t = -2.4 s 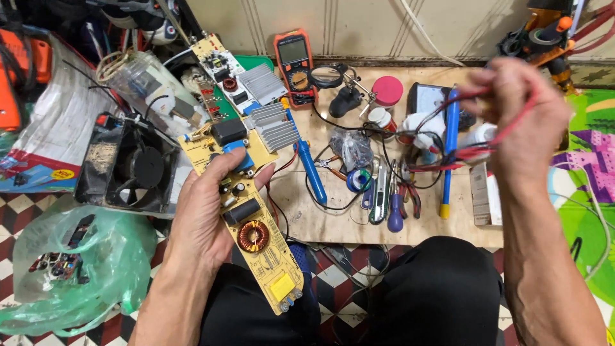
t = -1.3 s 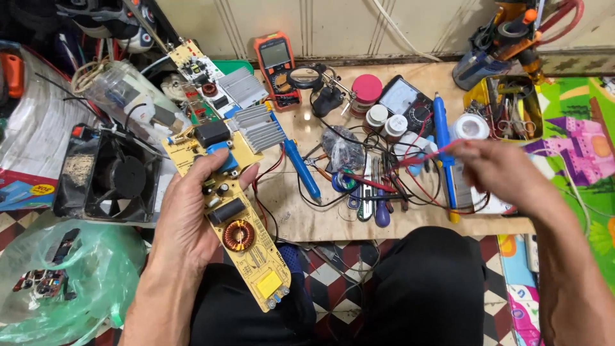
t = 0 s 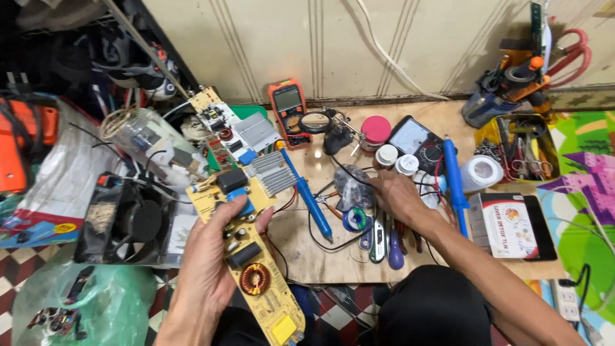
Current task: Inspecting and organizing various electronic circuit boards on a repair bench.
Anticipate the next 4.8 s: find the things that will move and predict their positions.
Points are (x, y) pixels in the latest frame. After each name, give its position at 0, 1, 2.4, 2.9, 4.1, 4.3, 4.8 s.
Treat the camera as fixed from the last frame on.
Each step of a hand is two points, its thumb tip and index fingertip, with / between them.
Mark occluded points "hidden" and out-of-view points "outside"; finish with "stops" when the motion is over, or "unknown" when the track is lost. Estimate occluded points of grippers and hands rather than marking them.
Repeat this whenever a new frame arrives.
long yellow circuit board with heatsink: (246, 245) (224, 263) (240, 260) (265, 236) (182, 291) (163, 299) (161, 302)
red and black leads of the orange multimeter: (281, 210) (281, 210) (281, 210) (281, 210) (276, 223) (275, 224) (291, 227)
blue desoldering pump with yellow cap: (307, 197) (307, 197) (526, 239) (535, 174) (521, 172) stops
narrow brown display circuit board: hidden (186, 155) hidden hidden (239, 272) (223, 272) (216, 279)
left hand: (245, 197)/(244, 198) (226, 205)/(221, 192) (237, 210)/(231, 202) (260, 191)/(257, 188) (165, 227)/(191, 208) (145, 236)/(178, 216) (141, 239)/(177, 210)
right hand: (379, 193)/(369, 185) outside (530, 285)/(536, 264) (533, 211)/(545, 198) (293, 288)/(301, 277) (297, 279)/(301, 282) (300, 270)/(299, 276)

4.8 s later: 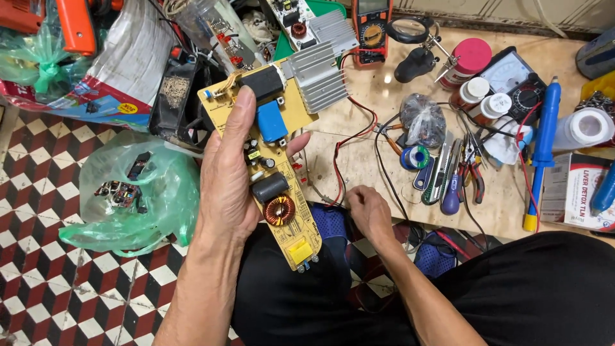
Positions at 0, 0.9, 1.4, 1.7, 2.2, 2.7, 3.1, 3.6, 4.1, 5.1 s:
long yellow circuit board with heatsink: (269, 165) (286, 166) (338, 149) (343, 151) (335, 173) (334, 173) (341, 164) (337, 168) stops
red and black leads of the orange multimeter: (339, 154) (435, 83) (435, 97) (419, 94) stops
white and tan circuit board with heatsink: (303, 27) (303, 27) (303, 27) (303, 27) (303, 27) (303, 27) (303, 27) (303, 27) (304, 28) (138, 22)
narrow brown display circuit board: (300, 168) hidden hidden hidden (334, 93) (335, 105) stops
left hand: (250, 96)/(273, 83) (275, 85)/(296, 85) (325, 94)/(346, 100) (341, 98)/(355, 104) (327, 133)/(336, 137) (326, 141)/(320, 146) (339, 130)/(330, 134) (332, 124)/(313, 106) (303, 6)/(286, 37) (210, 42)/(138, 34)
right hand: (350, 193)/(346, 199) (535, 125)/(508, 111) (567, 115)/(545, 102) (533, 113)/(541, 84) (484, 133)/(483, 119) outside (580, 174)/(581, 165) (433, 182)/(425, 153) (399, 140)/(399, 118) (344, 62)/(344, 76)

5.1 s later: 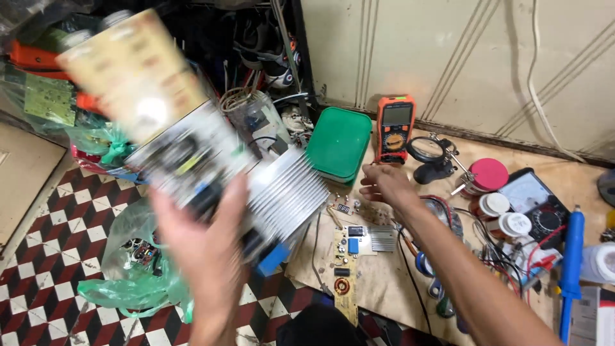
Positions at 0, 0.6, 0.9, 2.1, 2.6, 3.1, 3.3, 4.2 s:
long yellow circuit board with heatsink: (346, 267) (346, 267) (346, 267) (346, 267) (353, 252) (353, 248) (348, 247) (371, 289)
white and tan circuit board with heatsink: (197, 159) (168, 245) (199, 235) (344, 139) (338, 142) stops
plastic box with green lid: (339, 142) (338, 146) (346, 159) (411, 329) (382, 321) (431, 306) (404, 310) (404, 276)
narrow brown display circuit board: (351, 209) (351, 209) (351, 209) (351, 209) (351, 209) (351, 209) (351, 209) (384, 226)
left hand: (250, 180)/(195, 161) (206, 264)/(159, 238) (228, 247)/(191, 216) (354, 125)/(327, 111) (361, 258)/(338, 224) (359, 254)/(339, 211) (358, 244)/(334, 205) (378, 279)/(352, 251)
right hand: (365, 168)/(365, 178) (352, 166)/(358, 177) (359, 177)/(371, 187) outside/(442, 339) (411, 335)/(417, 322) (460, 330)/(467, 326) (436, 326)/(443, 321) outside

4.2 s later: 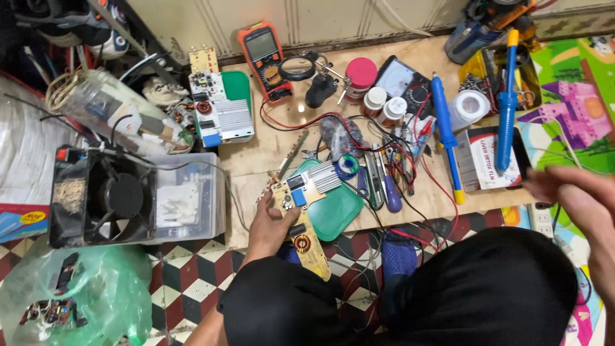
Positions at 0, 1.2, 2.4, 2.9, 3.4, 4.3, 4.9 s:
long yellow circuit board with heatsink: (299, 222) (324, 207) (328, 208) (328, 208) (328, 208) (327, 208) (330, 185)
narrow brown display circuit board: (286, 161) (285, 172) (271, 159) (288, 154) stops
small clear bag of dark components: (340, 136) (340, 136) (358, 131) (329, 141) (243, 171) stops
green and blue solder spool: (347, 166) (347, 166) (347, 166) (347, 166) (347, 166) (359, 153) (382, 147)
silver and green utility knife: (374, 182) (398, 156) (412, 180) stops
red-handled pliers: (403, 170) (428, 166) hidden hidden hidden (434, 174) (434, 174)
left hand: (299, 210)/(271, 198) (320, 194)/(290, 205) (266, 193)/(262, 179) (276, 200)/(272, 173) (283, 207)/(272, 176) (313, 204)/(277, 199) (323, 177)/(279, 164)
right hand: (545, 188)/(523, 168) (392, 187)/(387, 175) (371, 134)/(372, 131) (338, 131)/(338, 127) (268, 136)/(250, 132) (357, 160)/(355, 141) (378, 150)/(381, 135)

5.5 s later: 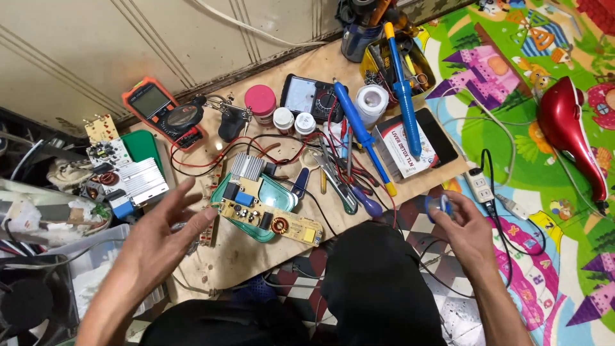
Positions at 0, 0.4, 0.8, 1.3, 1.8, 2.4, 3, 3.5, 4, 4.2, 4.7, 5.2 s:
blue desoldering pump with yellow cap: (402, 92) (402, 92) (402, 92) (402, 92) (402, 92) (402, 92) (396, 87) (423, 86) (410, 67) (405, 63) stops
green and blue solder spool: (438, 205) (411, 194) (393, 194) (378, 186) (379, 187) (369, 162) stops
left hand: (213, 214)/(196, 178) (313, 266)/(311, 209) (290, 240)/(290, 197) (288, 241)/(287, 201) (286, 241)/(284, 201) (283, 240)/(284, 203) (291, 228)/(289, 196) (298, 228)/(295, 196) (293, 223)/(291, 194) stops
right hand: (430, 210)/(440, 193) (401, 199)/(419, 182) (381, 200)/(398, 180) (375, 197)/(375, 175) (378, 198)/(384, 177) (366, 177)/(368, 155) (410, 125)/(425, 109) (424, 118)/(425, 112) (406, 79)/(407, 80) (398, 76)/(401, 79) (483, 122)/(469, 127) (390, 160)/(420, 130)

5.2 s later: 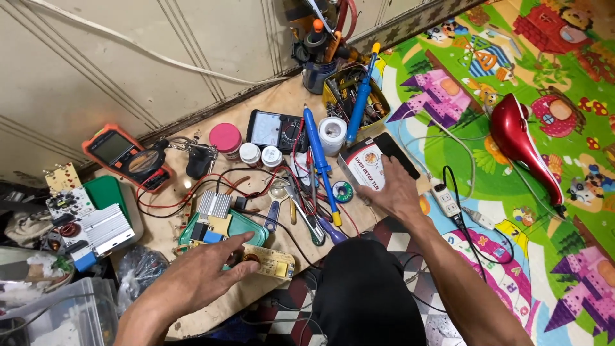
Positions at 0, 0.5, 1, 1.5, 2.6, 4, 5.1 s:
small magnifier with dark blue handle: (274, 210) (274, 210) (274, 210) (274, 210) (285, 224) (342, 183) (354, 146)
left hand: (256, 264)/(256, 232) (259, 264)/(260, 233) (254, 262)/(253, 232) (229, 260)/(224, 237) (187, 284)/(192, 257) (221, 283)/(220, 250) (227, 278)/(226, 246)
right hand: (357, 188)/(384, 156) (352, 190)/(374, 157) (373, 192)/(376, 181) (340, 213)/(338, 205) (288, 211)/(278, 212) (348, 161)/(345, 168) (370, 161)/(372, 149)

